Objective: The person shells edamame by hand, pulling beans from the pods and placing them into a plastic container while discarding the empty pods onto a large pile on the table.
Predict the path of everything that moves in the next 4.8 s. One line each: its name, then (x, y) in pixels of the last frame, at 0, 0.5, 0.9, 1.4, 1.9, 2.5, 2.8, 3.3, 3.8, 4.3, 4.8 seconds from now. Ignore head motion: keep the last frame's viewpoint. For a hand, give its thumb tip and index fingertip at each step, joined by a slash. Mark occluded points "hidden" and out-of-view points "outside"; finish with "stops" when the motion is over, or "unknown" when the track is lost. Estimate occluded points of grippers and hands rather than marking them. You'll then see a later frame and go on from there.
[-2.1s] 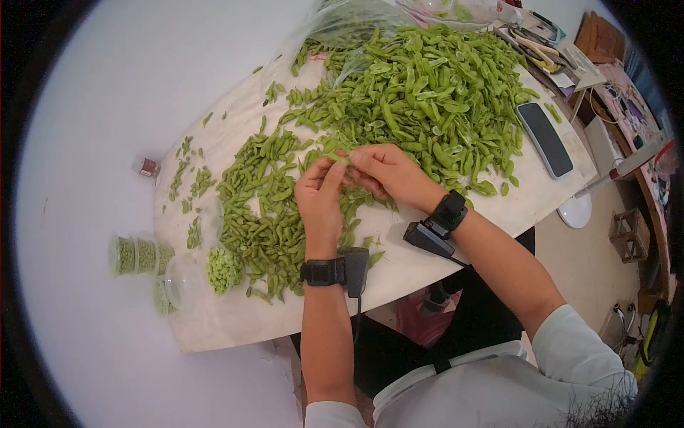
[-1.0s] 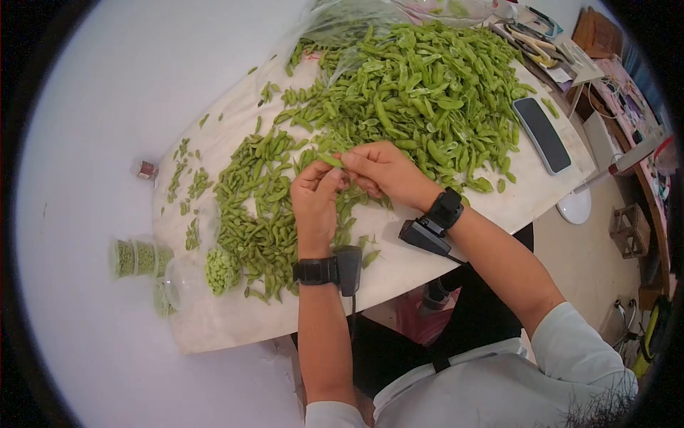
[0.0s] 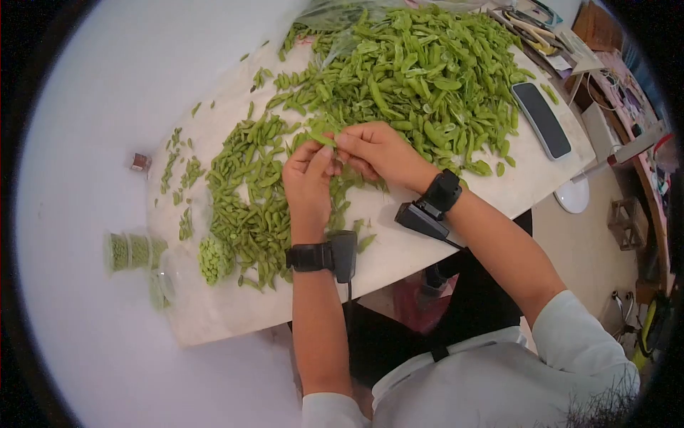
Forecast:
green edamame pod: (323, 140) (322, 141) (324, 139) (322, 143) (326, 139) (326, 141) (331, 147) (330, 144) (340, 140) (341, 142) (342, 134)
right hand: (339, 138)/(346, 165) (338, 137)/(348, 164) (341, 133)/(353, 161) (337, 140)/(350, 164) (342, 134)/(357, 158) (336, 144)/(350, 169) (334, 152)/(349, 175) (338, 144)/(361, 175) (348, 127)/(375, 157) (345, 128)/(374, 157) (350, 123)/(370, 152)

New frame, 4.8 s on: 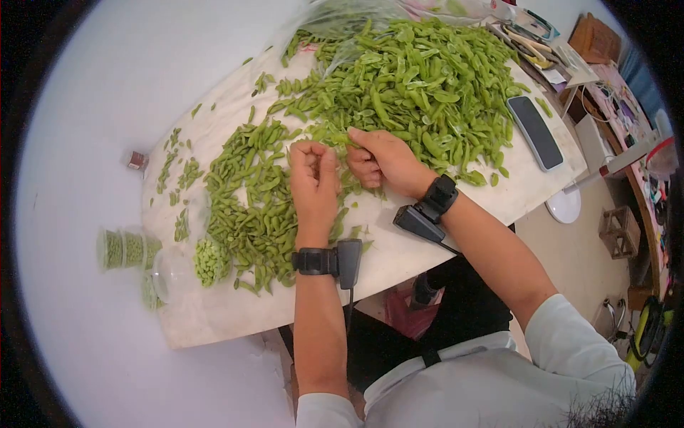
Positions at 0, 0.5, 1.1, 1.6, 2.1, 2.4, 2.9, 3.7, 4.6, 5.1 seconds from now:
green edamame pod: (345, 141) (334, 152) (350, 154) (339, 153) (333, 151) (339, 154) (344, 148) (332, 151) (326, 151) (326, 145)
left hand: (332, 151)/(325, 149) (323, 146)/(331, 146) (347, 157)/(339, 149) (332, 148)/(341, 151) (325, 146)/(330, 155) (327, 149)/(331, 158) (344, 151)/(338, 147) (311, 147)/(316, 139) (338, 152)/(331, 159) (330, 150)/(332, 156)
right hand: (353, 131)/(371, 160) (339, 146)/(353, 174) (352, 139)/(379, 165) (342, 146)/(369, 175) (343, 146)/(350, 167) (348, 146)/(364, 165) (351, 142)/(366, 159) (339, 149)/(350, 162) (345, 143)/(354, 166) (344, 148)/(337, 149)

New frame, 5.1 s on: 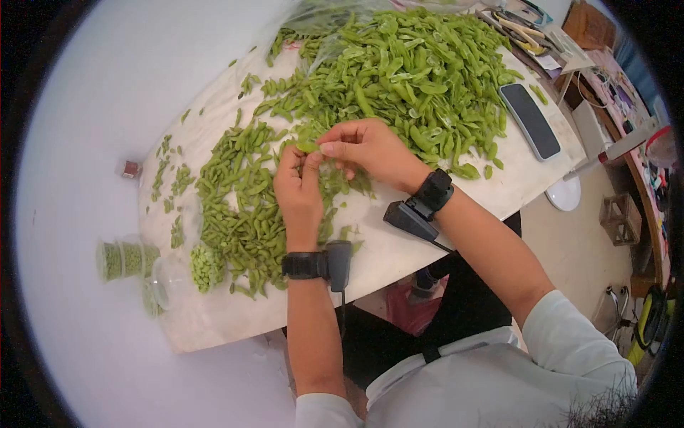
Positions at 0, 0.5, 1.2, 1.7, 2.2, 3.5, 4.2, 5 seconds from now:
green edamame pod: (308, 147) (316, 148) (361, 79) hidden hidden hidden hidden hidden
left hand: (313, 152)/(315, 157) (315, 152)/(314, 154) (243, 150)/(255, 167) (181, 253)/(187, 243) (170, 248)/(187, 259) (224, 226)/(228, 211) (242, 208)/(237, 193) (306, 180)/(301, 167)
right hand: (326, 148)/(320, 149) (325, 149)/(323, 146) (372, 84)/(347, 81) (328, 140)/(320, 152) (329, 139)/(322, 152) (332, 146)/(323, 159) (327, 149)/(322, 158) (322, 156)/(316, 161)

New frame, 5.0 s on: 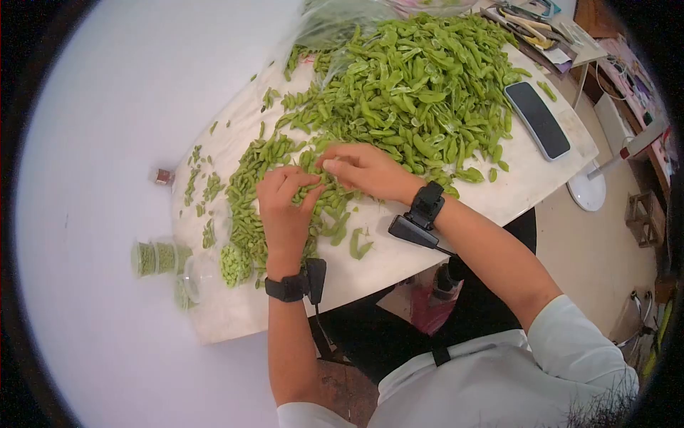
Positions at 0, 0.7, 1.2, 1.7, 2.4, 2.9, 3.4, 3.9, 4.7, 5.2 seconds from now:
green edamame pod: hidden hidden (279, 172) (327, 147) (329, 167) (325, 171) (331, 165) (334, 170) (325, 162) hidden
left hand: (317, 189)/(310, 178) (326, 186)/(316, 183) (274, 177)/(277, 164) (327, 154)/(326, 139) (329, 169)/(330, 168) (322, 170)/(324, 175) (329, 166)/(327, 157) (331, 171)/(331, 161) (323, 165)/(315, 161) (216, 241)/(214, 243)
right hand: (328, 168)/(325, 172) (328, 176)/(340, 183) (324, 182)/(326, 185) (335, 142)/(335, 160) (333, 153)/(349, 176) (323, 169)/(341, 190) (333, 156)/(356, 184) (332, 154)/(365, 179) (334, 148)/(356, 177) (334, 153)/(329, 158)

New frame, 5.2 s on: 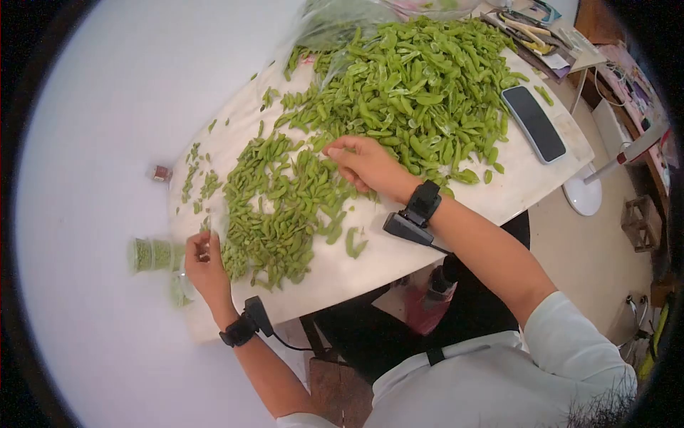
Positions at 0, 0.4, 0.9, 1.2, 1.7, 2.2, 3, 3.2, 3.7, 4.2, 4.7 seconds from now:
green edamame pod: hidden hidden hidden hidden hidden hidden (329, 171) (325, 171) (319, 167) (313, 163) (322, 167)
left hand: (213, 237)/(211, 239) (223, 236)/(222, 236) (309, 185)/(302, 176) (321, 185)/(313, 173) (332, 171)/(320, 165) (334, 179)/(325, 178) (336, 173)/(331, 170) (328, 176)/(324, 168) (336, 177)/(329, 173) (310, 167)/(312, 158) (317, 171)/(322, 157)
right hand: (332, 152)/(327, 157) (335, 148)/(331, 154) (336, 149)/(334, 157) (325, 169)/(330, 175) (330, 163)/(341, 171) (327, 163)/(337, 173) (328, 161)/(343, 174) (325, 166)/(340, 173) (327, 164)/(342, 171) (325, 161)/(329, 172) (325, 163)/(334, 183)

